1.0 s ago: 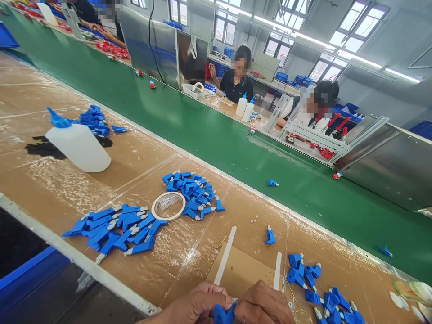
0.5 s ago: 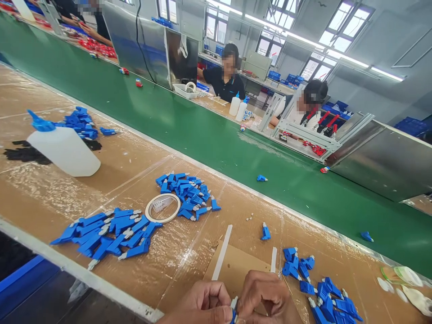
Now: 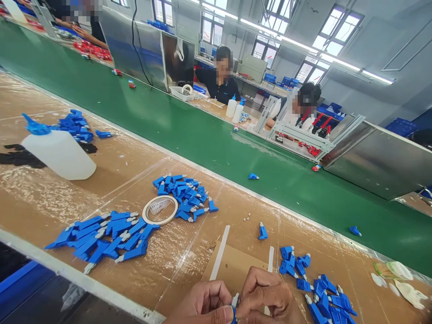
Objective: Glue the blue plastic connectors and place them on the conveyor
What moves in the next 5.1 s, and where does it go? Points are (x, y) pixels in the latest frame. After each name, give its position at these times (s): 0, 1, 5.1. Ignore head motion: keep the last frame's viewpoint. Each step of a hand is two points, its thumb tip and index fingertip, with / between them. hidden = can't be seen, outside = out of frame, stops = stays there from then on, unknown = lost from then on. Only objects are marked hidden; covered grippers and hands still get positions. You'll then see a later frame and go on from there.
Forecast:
blue plastic connector with white tip: (234, 310) (227, 308) (232, 222)
left hand: (233, 311)/(223, 315) (228, 294)/(220, 308) (242, 221)/(230, 225)
right hand: outside/(228, 323) (257, 305)/(252, 299) (307, 225)/(306, 223)

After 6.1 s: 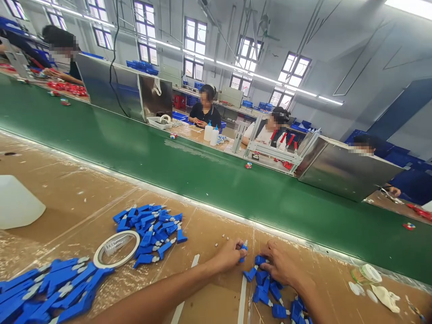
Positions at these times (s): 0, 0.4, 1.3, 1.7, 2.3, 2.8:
blue plastic connector with white tip: (243, 251) (215, 276) (213, 292) (197, 305) (176, 317) (172, 317)
left hand: (251, 247)/(248, 252) (227, 286)/(213, 285) (210, 286)/(206, 291) (199, 312)/(202, 312) (180, 313)/(187, 308) (177, 307)/(183, 308)
right hand: (264, 265)/(260, 263) (222, 280)/(219, 273) (220, 295)/(212, 286) (203, 294)/(199, 301) outside outside

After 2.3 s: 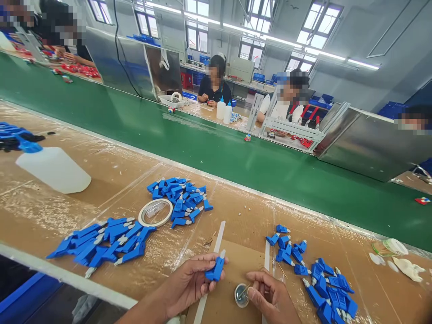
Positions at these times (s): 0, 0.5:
right hand: (247, 287)/(242, 280) (247, 287)/(238, 291)

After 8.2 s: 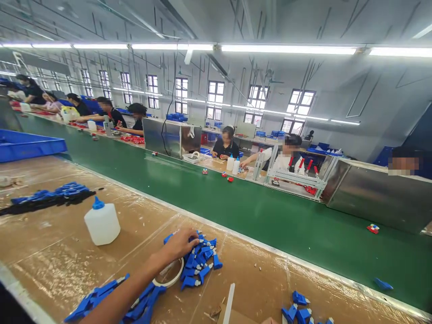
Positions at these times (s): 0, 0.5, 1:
left hand: (198, 234)/(197, 240) (208, 276)/(219, 256) (222, 263)/(221, 244)

